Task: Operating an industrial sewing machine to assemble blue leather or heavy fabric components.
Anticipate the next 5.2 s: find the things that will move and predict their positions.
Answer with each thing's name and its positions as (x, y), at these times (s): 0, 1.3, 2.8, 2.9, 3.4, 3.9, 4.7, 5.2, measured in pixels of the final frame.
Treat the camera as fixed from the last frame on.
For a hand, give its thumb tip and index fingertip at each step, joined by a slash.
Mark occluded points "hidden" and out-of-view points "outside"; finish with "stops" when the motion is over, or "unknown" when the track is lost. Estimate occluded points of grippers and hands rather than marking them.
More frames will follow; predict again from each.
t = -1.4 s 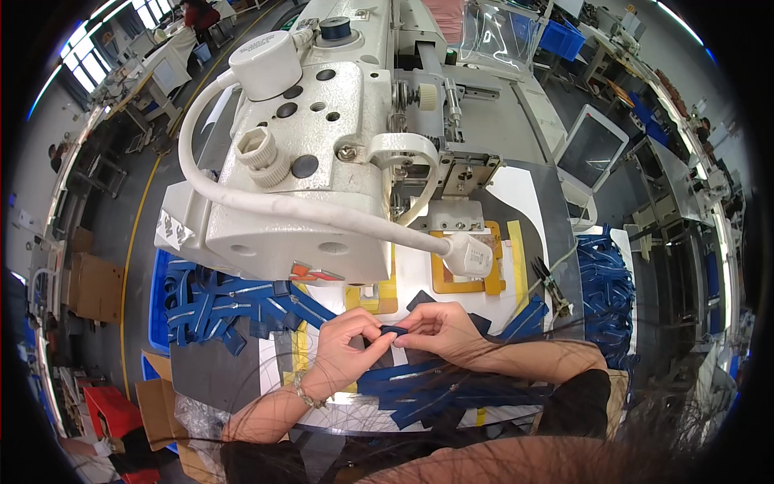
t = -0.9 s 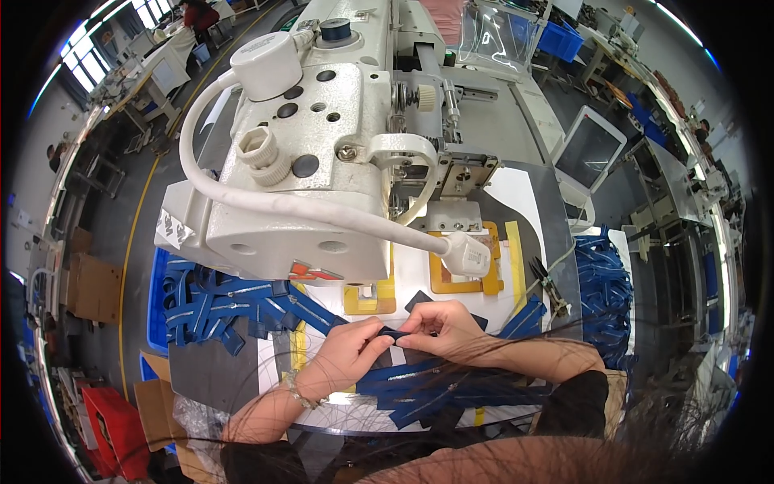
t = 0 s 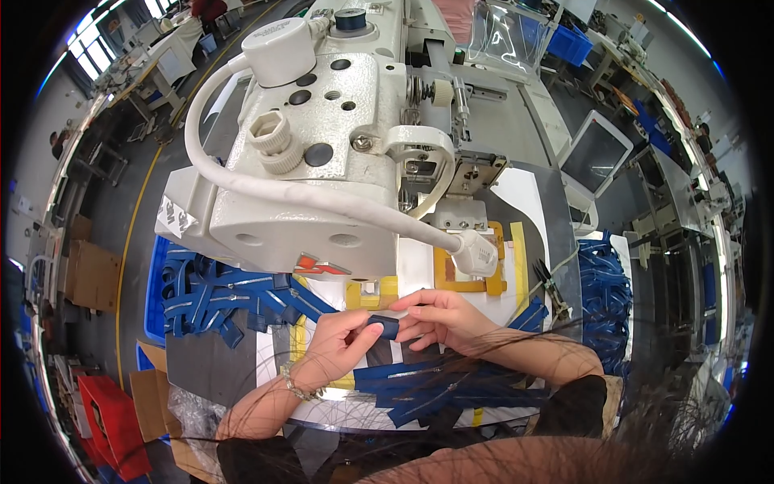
small dark blue leather tab: (383, 327) (387, 327) (385, 331) (384, 330) (385, 331) (386, 331) (389, 331) (391, 341)
left hand: (380, 327)/(361, 338) (380, 336)/(371, 329) (380, 338)/(368, 339) (380, 338)/(368, 339) (379, 338)/(368, 335) (385, 337)/(370, 338) (386, 336)/(370, 342) (388, 348)/(373, 350)
right hand: (412, 312)/(395, 310) (403, 330)/(405, 332) (395, 341)/(397, 333) (395, 341)/(397, 333) (397, 342)/(401, 337) (399, 341)/(400, 338) (399, 342)/(400, 339) (402, 351)/(409, 345)

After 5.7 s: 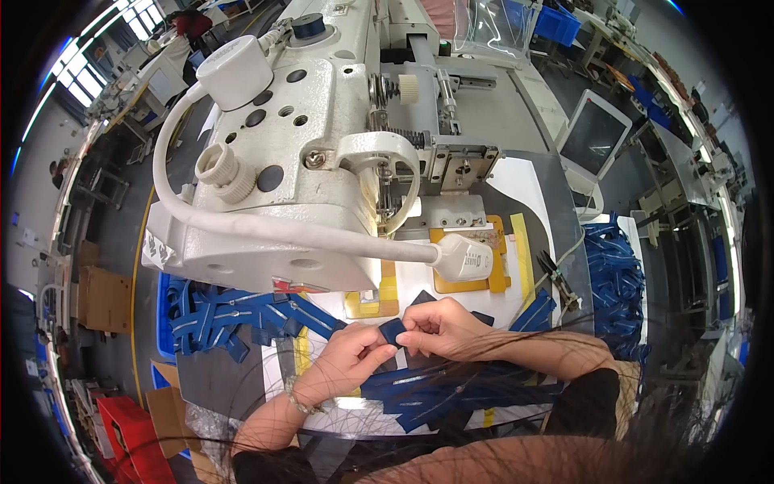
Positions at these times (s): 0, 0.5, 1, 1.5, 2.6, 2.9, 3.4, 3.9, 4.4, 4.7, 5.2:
small dark blue leather tab: (392, 330) (393, 332) (393, 339) (391, 339) (373, 293) (376, 294) (369, 294) (368, 296) (368, 290) stops
left hand: (393, 351)/(378, 352) (392, 349)/(377, 353) (389, 343)/(375, 350) (385, 342)/(370, 347) (384, 350)/(372, 319) (384, 346)/(371, 314) (375, 343)/(360, 316) (368, 344)/(359, 336) (415, 436)/(412, 423) (405, 436)/(420, 426) (377, 375)/(386, 371)
right hand: (400, 344)/(413, 347) (399, 344)/(413, 348) (396, 351)/(413, 355) (394, 350)/(413, 354) (373, 282)/(386, 294) (377, 285)/(391, 287) (415, 310)/(385, 297) (407, 318)/(384, 301) (476, 394)/(471, 378) (476, 400)/(473, 384) (468, 390)/(458, 370)

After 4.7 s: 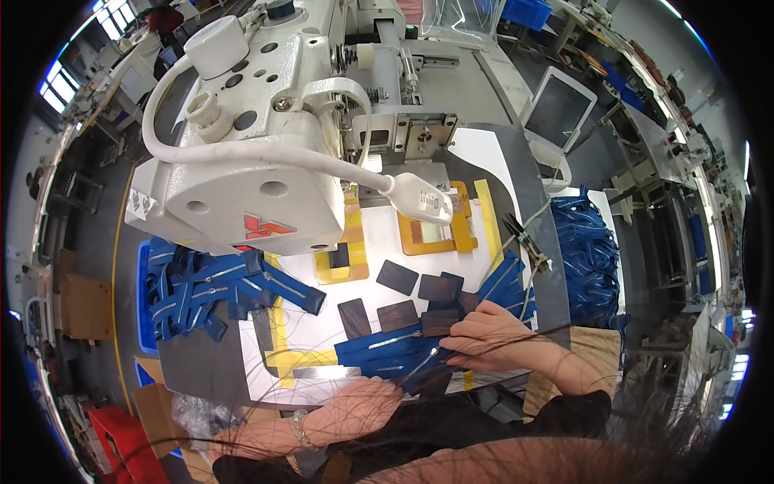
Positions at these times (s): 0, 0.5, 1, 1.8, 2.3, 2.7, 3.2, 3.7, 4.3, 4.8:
blue zipper: (397, 342) (405, 339) (408, 250) (405, 252) (402, 254) (407, 253) (418, 308) (402, 291) (446, 280) (462, 288)
black thread snips: (524, 241) (524, 241) (524, 241) (524, 241) (524, 241) (524, 241) (524, 241) (525, 234) (522, 276) (499, 322)
left hand: (386, 407)/(401, 394) (352, 337)/(360, 331) (353, 284)/(358, 259) (377, 321)/(362, 272) (373, 325)/(366, 289) (376, 338)/(378, 310) (408, 313)/(441, 303) (407, 283)/(420, 295) (472, 282)/(466, 279) (491, 292)/(485, 289)
right hand: (454, 363)/(449, 346) (444, 350)/(432, 331) (461, 247)/(443, 243) (445, 251)/(441, 233) (443, 259)/(444, 239) (441, 252)/(439, 235) (474, 364)/(467, 344) (522, 254)/(530, 234) (526, 281)/(526, 269) (515, 307)/(486, 289)

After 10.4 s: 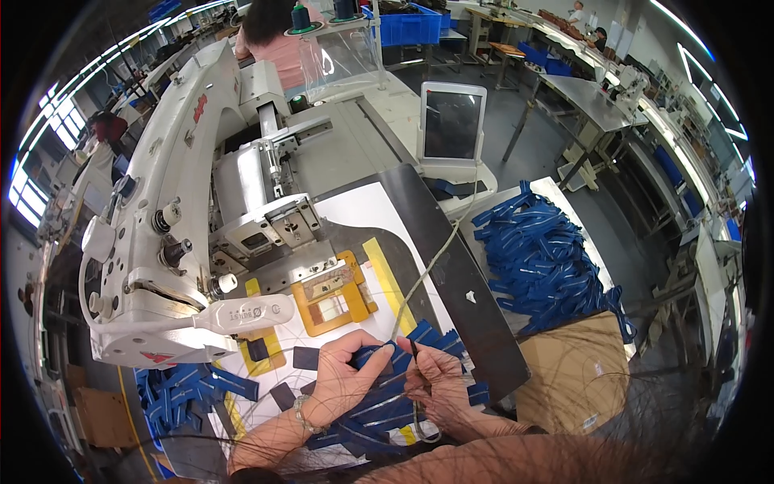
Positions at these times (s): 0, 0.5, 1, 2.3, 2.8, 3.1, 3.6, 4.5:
blue zipper: (368, 358) (356, 365) (271, 395) (327, 329) (332, 325) (331, 330) (330, 331) (304, 336)
black thread snips: (417, 363) (425, 298) (424, 302) (424, 302) (424, 302) (424, 302) (424, 302) hidden
left hand: (391, 350)/(386, 352) (381, 362)/(372, 356) (255, 388)/(248, 378) (318, 390)/(293, 355) (322, 394)/(291, 353) (315, 390)/(285, 353) (318, 396)/(290, 359) (313, 435)/(317, 416)
right hand: (416, 354)/(396, 343) (422, 316)/(412, 287) (379, 429)/(336, 380) (379, 298)/(366, 301) (382, 289)/(367, 291) (377, 293)/(364, 296) (377, 292)/(363, 292) (265, 323)/(257, 301)

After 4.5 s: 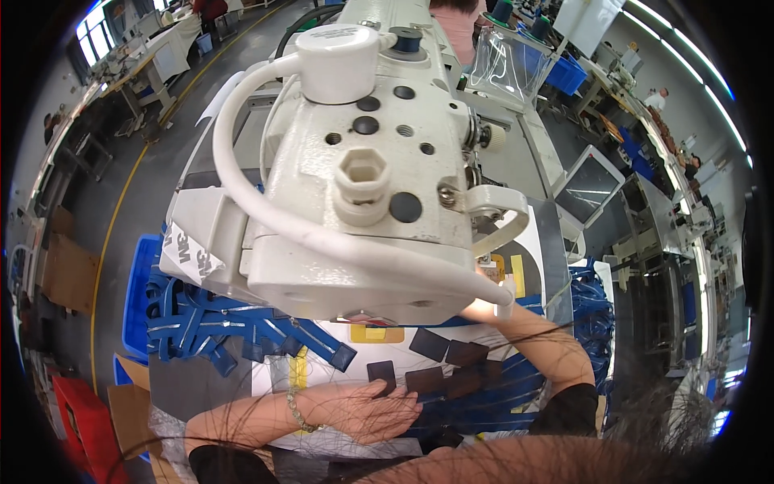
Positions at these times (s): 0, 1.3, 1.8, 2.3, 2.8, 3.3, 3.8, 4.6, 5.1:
blue zipper: (452, 322) (500, 307) (500, 310) (499, 314) stops
left hand: (391, 422)/(412, 404) (329, 349)/(342, 335) (350, 346)/(359, 337) (349, 345)/(358, 341) (355, 349)/(375, 325) (358, 345)/(366, 322) (352, 347)/(353, 345) (370, 351)/(370, 347) (358, 348)/(362, 330)
right hand: (411, 291)/(404, 261) (412, 349)/(400, 324) (421, 344)/(406, 324) (425, 341)/(404, 328) (413, 339)/(408, 328) (416, 343)/(409, 328) (414, 343)/(408, 333) (416, 337)/(408, 327) (423, 347)/(405, 336)

